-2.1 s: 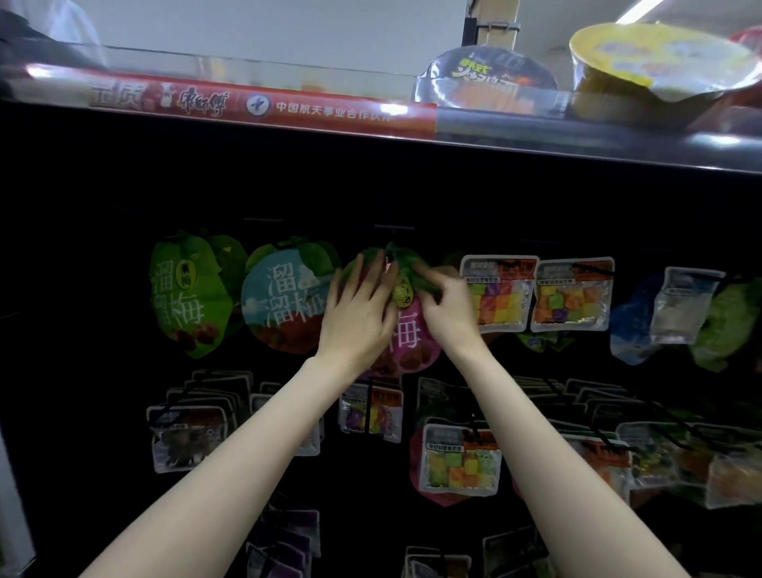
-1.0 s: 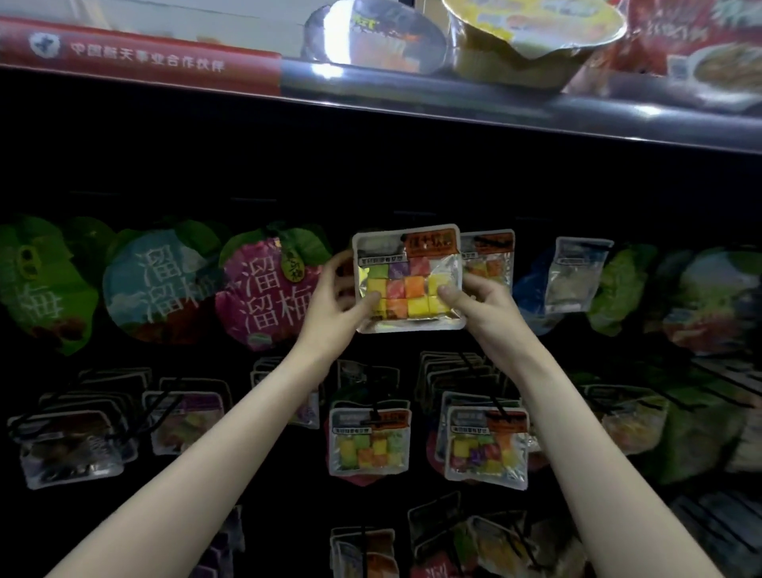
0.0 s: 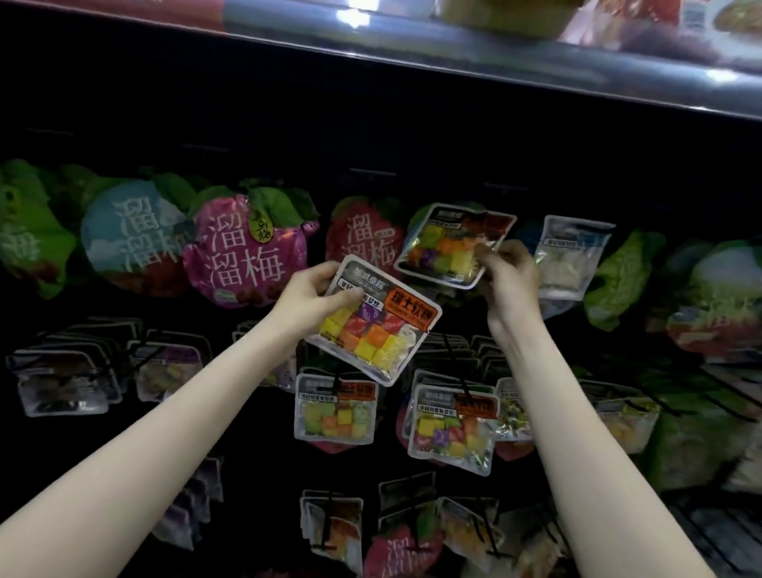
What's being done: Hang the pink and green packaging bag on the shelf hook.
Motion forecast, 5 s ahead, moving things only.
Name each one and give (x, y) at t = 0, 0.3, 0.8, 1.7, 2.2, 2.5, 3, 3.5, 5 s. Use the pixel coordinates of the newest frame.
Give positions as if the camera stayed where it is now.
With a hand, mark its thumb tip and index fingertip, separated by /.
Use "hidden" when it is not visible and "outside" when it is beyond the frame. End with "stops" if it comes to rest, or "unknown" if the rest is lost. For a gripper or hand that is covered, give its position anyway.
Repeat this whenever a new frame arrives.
orange-label fruit candy pack: (374, 319) (400, 322) (255, 450) (206, 553) (243, 504) (235, 453) (213, 422) (222, 413) (206, 401)
orange-label fruit candy pack: (455, 245) (465, 290) (317, 423) (282, 538) (363, 503) (339, 478) (296, 454) (309, 433) (254, 443)
left hand: (366, 286)/(366, 271) (377, 287)/(385, 272) (241, 405)/(230, 393) (208, 508)/(196, 503) (246, 468)/(238, 465) (228, 416)/(221, 416) (203, 382)/(202, 377) (206, 371)/(204, 371) (208, 377)/(205, 369)
right hand: (476, 246)/(485, 251) (497, 296)/(504, 304) (310, 420)/(290, 387) (272, 509)/(270, 504) (377, 467)/(361, 465) (343, 445)/(323, 439) (291, 418)/(282, 388) (306, 413)/(293, 399) (250, 390)/(250, 367)

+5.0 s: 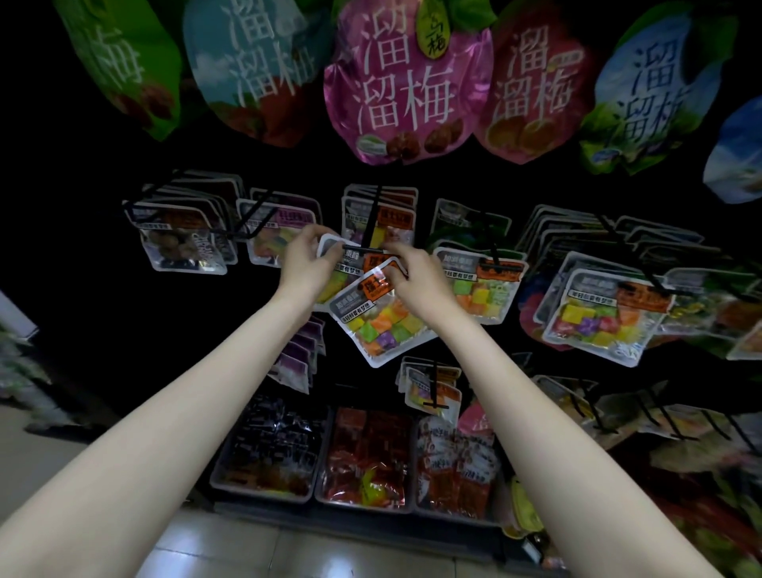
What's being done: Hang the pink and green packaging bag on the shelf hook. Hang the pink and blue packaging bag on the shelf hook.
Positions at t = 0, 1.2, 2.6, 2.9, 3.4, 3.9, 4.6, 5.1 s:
orange-label fruit candy pack: (382, 315) (382, 292) (380, 257) (372, 261) (386, 260) (386, 246) (374, 236) (374, 236)
orange-label fruit candy pack: (481, 285) (481, 285) (481, 285) (481, 285) (481, 285) (477, 287) (470, 352) (374, 315)
left hand: (340, 244)/(336, 235) (349, 250)/(357, 237) (354, 262)/(359, 214) (347, 259)/(352, 215) (370, 274)/(368, 225) (372, 255)/(360, 217) (451, 295)/(448, 270) (352, 268)/(354, 271)
right hand: (388, 261)/(382, 237) (393, 239)/(394, 228) (377, 246)/(386, 225) (349, 286)/(363, 246) (398, 278)/(410, 235) (485, 304)/(481, 281) (487, 324)/(487, 321) (407, 288)/(380, 265)

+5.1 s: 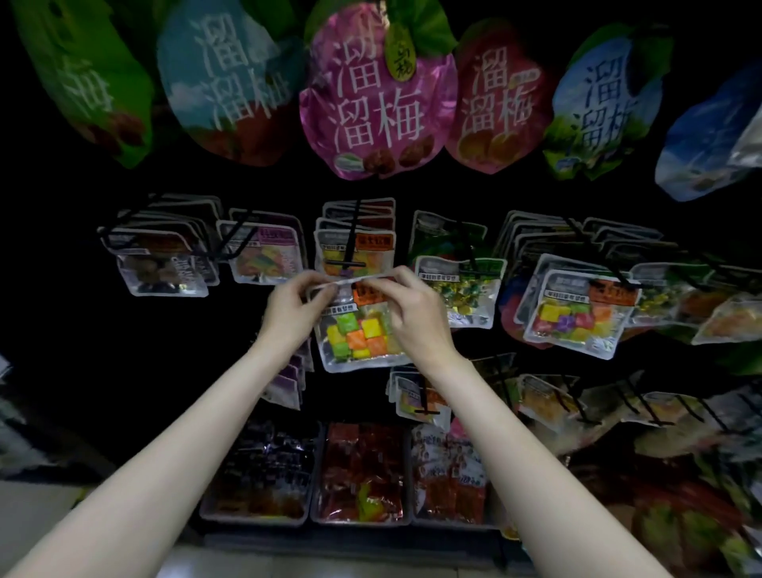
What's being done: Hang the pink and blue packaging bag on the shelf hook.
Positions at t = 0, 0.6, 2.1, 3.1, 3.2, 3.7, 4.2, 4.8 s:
orange-label fruit candy pack: (361, 327) (353, 303) (351, 281) (346, 262) (346, 262) (346, 262) (346, 262) hidden
orange-label fruit candy pack: (581, 313) (581, 313) (581, 313) (574, 310) (571, 310) (589, 368) (375, 328) (354, 300)
left hand: (336, 282)/(338, 285) (331, 260)/(336, 255) (345, 268)/(336, 236) (523, 342)/(528, 333) (518, 336)/(523, 328) (573, 328)/(552, 299) (357, 294)/(355, 291) (334, 266)/(338, 254)
right hand: (391, 298)/(364, 278) (393, 278)/(366, 255) (374, 290)/(359, 246) (610, 305)/(652, 279) (606, 306)/(642, 288) (630, 347)/(649, 310) (419, 316)/(391, 297) (391, 294)/(372, 269)

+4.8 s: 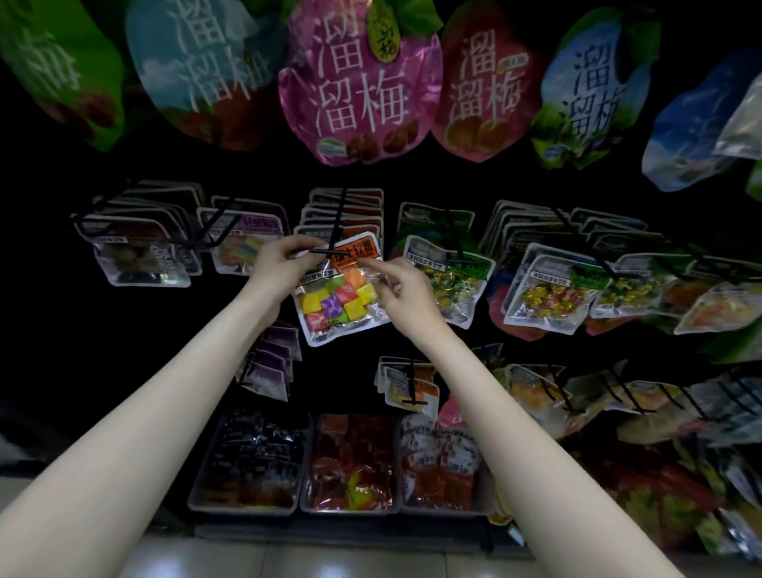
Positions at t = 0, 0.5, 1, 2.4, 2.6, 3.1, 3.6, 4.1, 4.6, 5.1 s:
orange-label fruit candy pack: (341, 290) (352, 288) (346, 292) (346, 270) stops
green-label pack of green and gold sweets: (449, 280) (449, 280) (449, 280) (480, 322) (534, 356) (627, 353) (597, 342) (541, 353) (409, 344) (389, 346)
coral pink and green plum bag: (437, 273) (437, 273) (437, 273) (437, 273) (437, 273) (437, 273) (437, 273) (437, 273) (436, 277) (440, 298)
green-label pack of red and gold sweets: (556, 293) (556, 293) (556, 293) (556, 293) (556, 293) (573, 293) (573, 283) (568, 294) stops
left hand: (319, 255)/(323, 243) (326, 249)/(333, 234) (324, 258)/(330, 240) (413, 302)/(422, 275) (453, 305)/(460, 278) (565, 290)/(563, 247) (542, 302)/(538, 274) (494, 302)/(499, 290) (395, 319)/(393, 313) (388, 313)/(389, 309)
right hand: (378, 284)/(358, 258) (388, 281)/(368, 255) (384, 285)/(364, 259) (510, 287)/(505, 286) (564, 319)/(568, 302) (673, 333)/(651, 331) (622, 318)/(619, 309) (557, 326)/(550, 313) (474, 277)/(477, 254) (461, 275)/(465, 276)

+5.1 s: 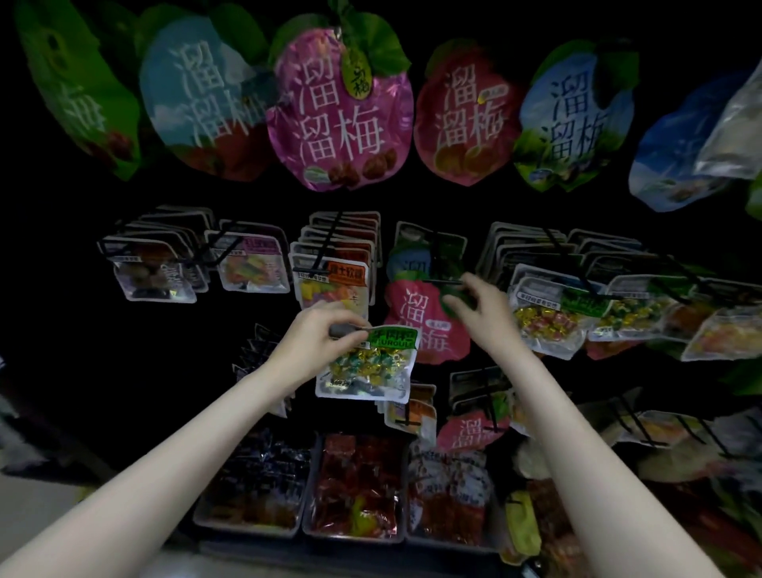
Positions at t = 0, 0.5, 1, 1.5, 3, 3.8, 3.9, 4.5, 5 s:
green-label pack of green and gold sweets: (369, 362) (356, 324) (332, 307) (331, 303) (324, 295) stops
coral pink and green plum bag: (429, 317) (453, 355) (416, 353) (431, 355) (480, 123) stops
blue and green plum bag: (413, 262) (413, 262) (413, 262) (413, 262) (413, 262) (444, 340) (466, 354) (629, 240) (662, 146)
left hand: (368, 330)/(370, 326) (336, 292)/(337, 291) (320, 277)/(319, 264) (295, 271)/(312, 249) (422, 228)/(436, 183) (425, 297)/(439, 268) (441, 295)/(444, 268) (585, 160)/(643, 102) (687, 98)/(700, 30)
right hand: (444, 293)/(449, 295) (450, 307)/(447, 301) (412, 308)/(408, 305) (431, 305)/(429, 297) (511, 173)/(537, 127) (459, 303)/(455, 297) (475, 301)/(474, 300) (720, 163)/(678, 151) (755, 89)/(728, 39)

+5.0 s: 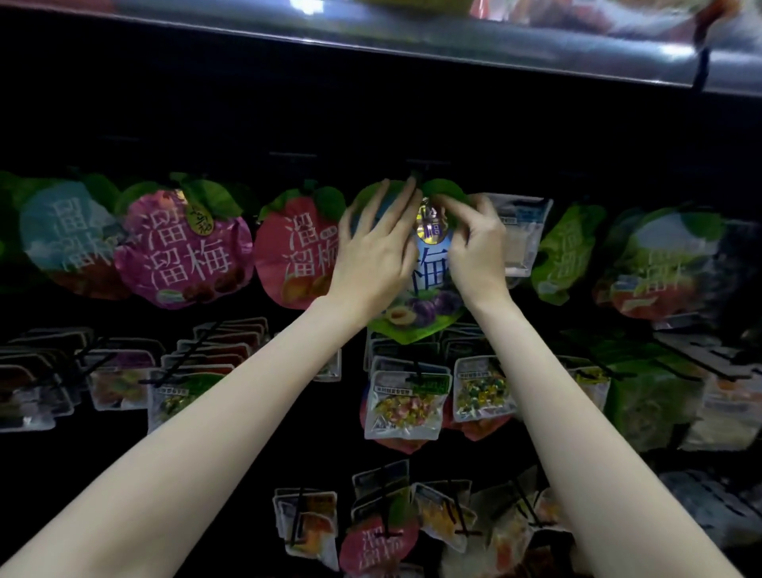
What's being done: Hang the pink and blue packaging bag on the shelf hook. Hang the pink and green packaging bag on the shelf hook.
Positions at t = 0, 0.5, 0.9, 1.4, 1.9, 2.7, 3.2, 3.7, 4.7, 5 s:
green-label pack of green and gold sweets: (185, 402) (185, 402) (185, 402) (185, 402) (185, 402) (185, 402) (192, 412) (177, 424) (289, 395) (291, 378)
green-label pack of red and gold sweets: (406, 405) (406, 405) (406, 405) (394, 420) (293, 423) (293, 384) (284, 380) (284, 380) hidden hidden
left hand: (414, 233)/(417, 192) (414, 233)/(416, 194) (383, 330)/(389, 299) (374, 396)/(376, 404) (260, 411)/(270, 376) (257, 424)/(271, 386) (145, 459)/(155, 423) (150, 437)/(136, 397) (256, 423)/(270, 381) (269, 444)/(282, 414)
right hand: (459, 225)/(439, 196) (464, 233)/(441, 202) (449, 317)/(436, 298) (422, 408)/(424, 390) (322, 409)/(312, 380) (320, 388)/(317, 357) (207, 419)/(228, 408) (217, 398)/(214, 403) (313, 398)/(322, 371) (380, 419)/(377, 391)

